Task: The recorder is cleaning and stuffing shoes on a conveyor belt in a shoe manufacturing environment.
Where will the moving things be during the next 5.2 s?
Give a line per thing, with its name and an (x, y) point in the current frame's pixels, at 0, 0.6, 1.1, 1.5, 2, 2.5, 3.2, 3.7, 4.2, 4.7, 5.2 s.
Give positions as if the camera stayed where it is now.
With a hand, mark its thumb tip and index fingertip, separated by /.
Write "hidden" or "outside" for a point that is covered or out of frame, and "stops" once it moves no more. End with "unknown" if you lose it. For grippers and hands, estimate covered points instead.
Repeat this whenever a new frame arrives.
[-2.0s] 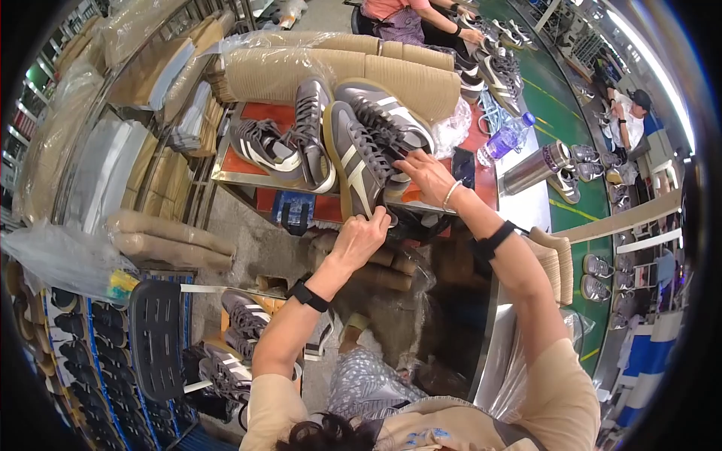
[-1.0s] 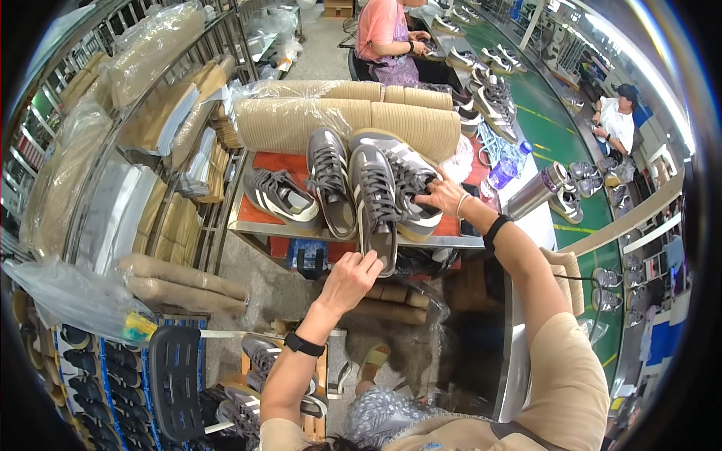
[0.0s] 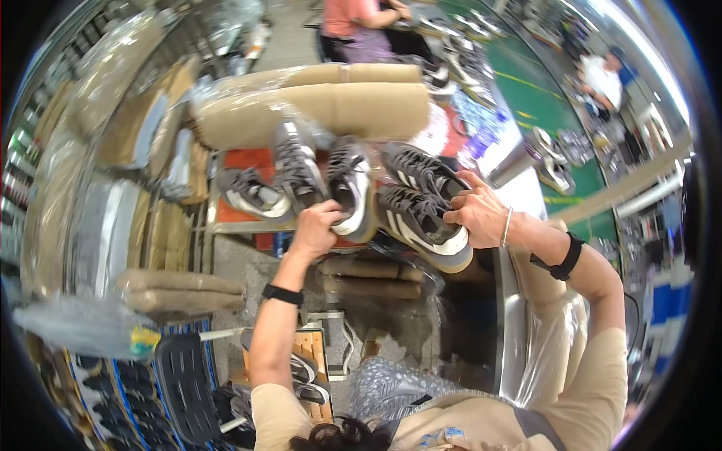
grey sneaker with white stripes: (253, 193) (253, 193) (253, 193) (253, 193) (253, 193) (264, 186) (566, 249) (585, 443) (560, 426) (559, 424) (567, 420)
grey sneaker with white stripes: (298, 169) (564, 235) (627, 313) (591, 339) (591, 339) (591, 339) (591, 339) (591, 339) (591, 339) (594, 338) (600, 302)
grey sneaker with white stripes: (351, 186) (585, 312) (613, 349) (583, 363) (583, 363) (583, 363) (583, 363) (583, 363) (583, 363) (581, 361) (587, 324)
grey sneaker with white stripes: (422, 225) (576, 346) (588, 393) (567, 390) (579, 384) stops
grey sneaker with white stripes: (422, 173) (600, 319) (594, 401) (570, 399) (573, 398) (573, 398) (573, 398) (573, 398) (573, 398) (573, 398) (580, 394)
grey sneaker with white stripes: hidden outside outside outside outside outside outside outside (554, 440) stops
left hand: (330, 225)/(341, 217) (522, 311)/(533, 290) (610, 347)/(611, 349) (581, 356)/(587, 353) (552, 279)/(554, 263) (298, 207)/(275, 180) (550, 251)/(540, 234) (557, 448)/(564, 445) (564, 419)/(571, 415) (574, 364)/(584, 346) (587, 316)/(594, 307)
right hand: (469, 229)/(453, 225) (574, 394)/(581, 387) (579, 413)/(583, 410) (549, 405)/(556, 405) (563, 402)/(572, 400) (567, 397)/(573, 392) outside outside (547, 440)/(544, 448) (553, 434)/(558, 439) (575, 390)/(583, 390)

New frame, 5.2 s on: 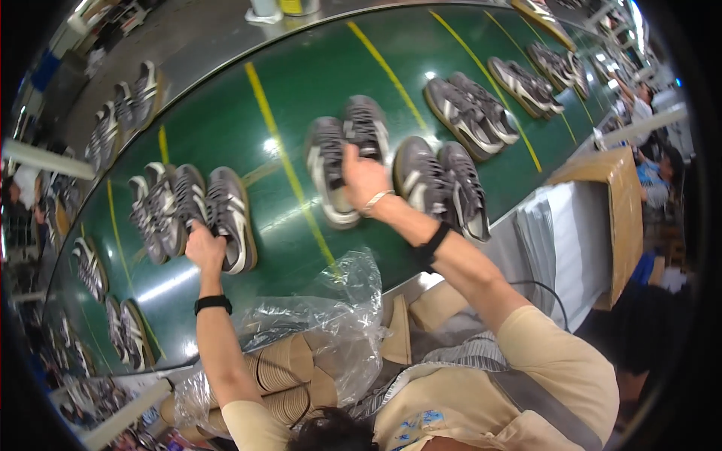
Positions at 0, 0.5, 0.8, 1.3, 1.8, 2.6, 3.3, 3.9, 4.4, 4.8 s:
grey sneaker with white stripes: (421, 183) (421, 183) (425, 191) (363, 162) stops
grey sneaker with white stripes: (192, 205) (207, 210) stops
grey sneaker with white stripes: (331, 171) (262, 187) (268, 198) (278, 195) stops
grey sneaker with white stripes: (368, 135) (304, 158) (308, 169) stops
grey sneaker with white stripes: (464, 189) (464, 182) (460, 175) (398, 140) stops
brown cardboard shoe insert: hidden hidden hidden hidden hidden (300, 352) (452, 321) (550, 220) (565, 233) (555, 259)
white tissue paper sheet: hidden hidden hidden hidden hidden hidden (568, 283) (536, 254) (552, 267) (567, 281)
left hand: (216, 238)/(200, 229) (327, 213)/(324, 179) (330, 220)/(330, 191) (180, 358)/(163, 345) (179, 389)/(172, 383) (314, 362)/(302, 335) (444, 333)/(447, 306) (548, 247)/(545, 233) (558, 256)/(561, 233) (534, 302)/(545, 284)
right hand: (353, 181)/(353, 154) (448, 224)/(479, 201) (453, 205)/(470, 180) (408, 295)/(413, 269) (406, 358)/(399, 338) (312, 359)/(310, 350) (542, 240)/(549, 241) (562, 235)/(561, 228) (575, 243)/(575, 233) (578, 244)/(600, 204)

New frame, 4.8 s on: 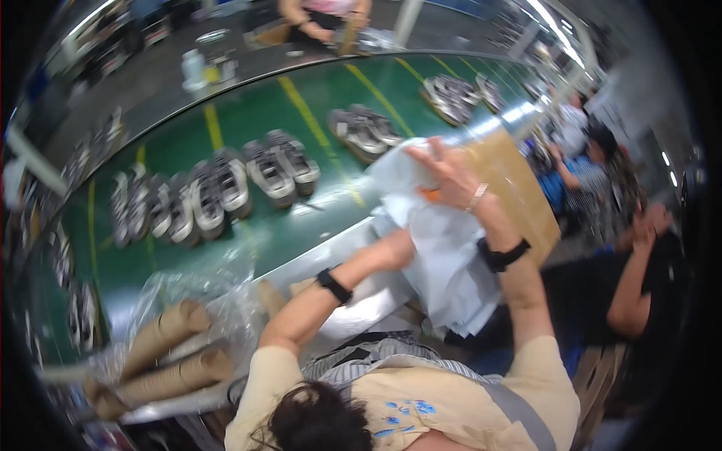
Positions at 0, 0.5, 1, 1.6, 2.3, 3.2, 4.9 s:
brown cardboard shoe insert: (392, 198) (335, 208) (296, 178) (286, 179) hidden hidden hidden
white tissue paper sheet: (434, 231) (337, 195) (296, 176) (286, 179) hidden hidden hidden
brown cardboard shoe insert: hidden hidden hidden hidden hidden (196, 366) (376, 233)
left hand: (420, 267)/(428, 251) (317, 185)/(334, 169) (298, 184)/(291, 169) (280, 165)/(276, 158) (207, 198)/(205, 185) (114, 376)/(112, 385) (375, 251)/(370, 247)
right hand: (423, 189)/(414, 143) (334, 236)/(391, 165) (298, 205)/(315, 165) (294, 178)/(297, 161) (294, 166)/(293, 151) (202, 378)/(207, 367) (419, 255)/(423, 252)

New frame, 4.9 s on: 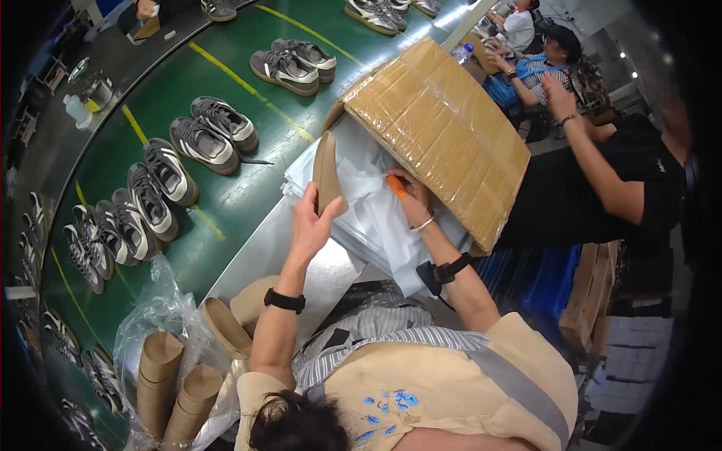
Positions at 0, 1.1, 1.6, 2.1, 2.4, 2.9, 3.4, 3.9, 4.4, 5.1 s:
brown cardboard shoe insert: (327, 173) (301, 190) (299, 190) (294, 189) (328, 186) (295, 176) (240, 159) (262, 92) (192, 90) (192, 54)
white tissue paper sheet: (372, 197) (362, 210) (356, 235) (357, 211) (364, 238) (330, 148) (225, 132) (220, 88) (171, 98) (192, 52)
left hand: (332, 194)/(326, 190) (317, 207)/(304, 197) (325, 204)/(318, 203) (309, 212)/(272, 179) (335, 219)/(324, 196) (363, 256)/(364, 210) (187, 159)/(204, 123) (184, 154)/(187, 141) (152, 120)/(159, 109) (185, 49)/(187, 42)
right hand: (384, 181)/(387, 177) (372, 187)/(367, 177) (342, 197)/(342, 194) (364, 181)/(358, 174) (359, 196)/(346, 182) (307, 137)/(293, 69) (222, 135)/(336, 64) (257, 61)/(319, 17) (150, 92)/(203, 24) (211, 86)/(207, 41)

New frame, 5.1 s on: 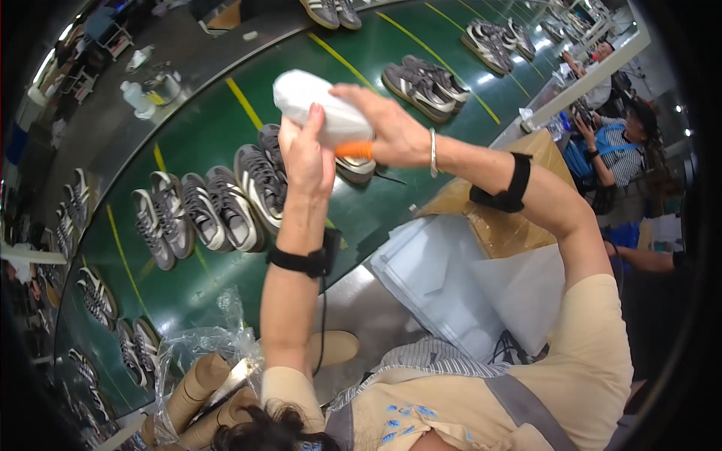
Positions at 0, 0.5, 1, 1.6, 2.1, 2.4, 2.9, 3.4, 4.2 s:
grey sneaker with white stripes: (203, 211) (203, 211) (203, 211) (203, 211) (203, 211) (203, 211) (204, 209) (158, 235) (163, 276)
grey sneaker with white stripes: (233, 207) (233, 207) (233, 207) (233, 207) (233, 207) (233, 207) (238, 197) (192, 229) (204, 239)
grey sneaker with white stripes: (261, 186) (261, 186) (261, 186) (261, 186) (261, 186) (261, 186) (261, 186) (261, 186) (215, 231)
grey sneaker with white stripes: (277, 168) (277, 168) (277, 168) (277, 168) (277, 168) (277, 168) (277, 168) (277, 168) (242, 188)
grey sneaker with white stripes: (352, 163) (356, 125) (350, 121) (348, 127) (360, 119) (386, 105) stops
grey sneaker with white stripes: (152, 229) (152, 229) (152, 229) (152, 229) (152, 229) (152, 229) (159, 214) (138, 267) (156, 276)
grey sneaker with white stripes: (173, 214) (173, 214) (173, 214) (173, 214) (173, 214) (173, 214) (184, 206) (139, 289) (147, 303)
brown cardboard shoe insert: (322, 109) (415, 122) (398, 130) (370, 133) hidden hidden hidden hidden hidden
white tissue paper sheet: (322, 107) (415, 122) (398, 130) (370, 133) hidden hidden hidden hidden hidden
left hand: (315, 103)/(312, 88) (371, 139)/(373, 128) (364, 124)/(363, 120) (359, 120)/(357, 115) (374, 125)/(374, 114) (192, 181)/(190, 171) (162, 192)/(155, 190) (135, 285)/(137, 281) (150, 353)/(148, 337)
right hand: (343, 156)/(338, 97) (441, 127)/(429, 111) (417, 137)/(413, 129) (378, 147)/(381, 122) (382, 125)/(381, 117) (360, 110)/(348, 93) (230, 220)/(243, 195) (190, 252)/(185, 223) (235, 239)/(230, 204)

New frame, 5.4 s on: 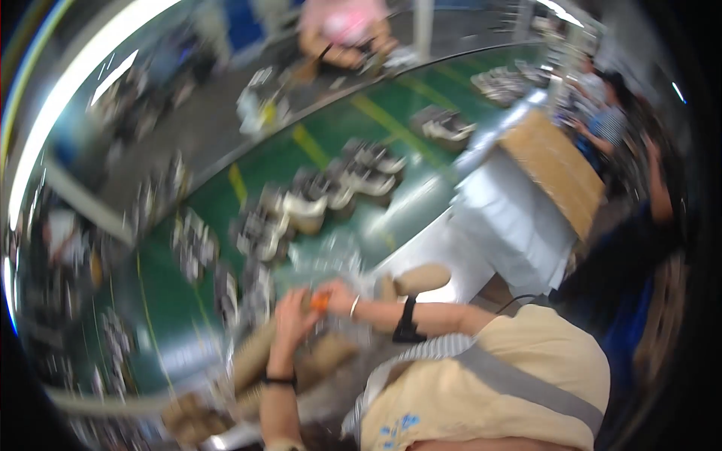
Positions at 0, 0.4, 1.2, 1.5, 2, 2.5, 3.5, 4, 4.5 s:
brown cardboard shoe insert: (302, 307) (316, 271) (486, 192) (457, 180) (444, 192) (455, 181) hidden hidden hidden
white tissue paper sheet: hidden (526, 209) (512, 232) (499, 225) (504, 226) (493, 206) (469, 227) (517, 187) (534, 196)
left hand: (319, 313)/(306, 290) (327, 296)/(311, 256) (485, 207)/(477, 197) (466, 186)/(459, 179) (451, 203)/(445, 194) (468, 199)/(453, 177) (428, 179)/(409, 157) (422, 164)/(452, 149) (466, 189)/(471, 173)
right hand: (313, 304)/(312, 302) (342, 260)/(345, 261) (504, 204)/(502, 194) (500, 192)/(505, 183) (474, 225)/(473, 206) (473, 175)/(464, 166) (426, 154)/(403, 108) (462, 152)/(512, 104) (505, 166)/(523, 160)

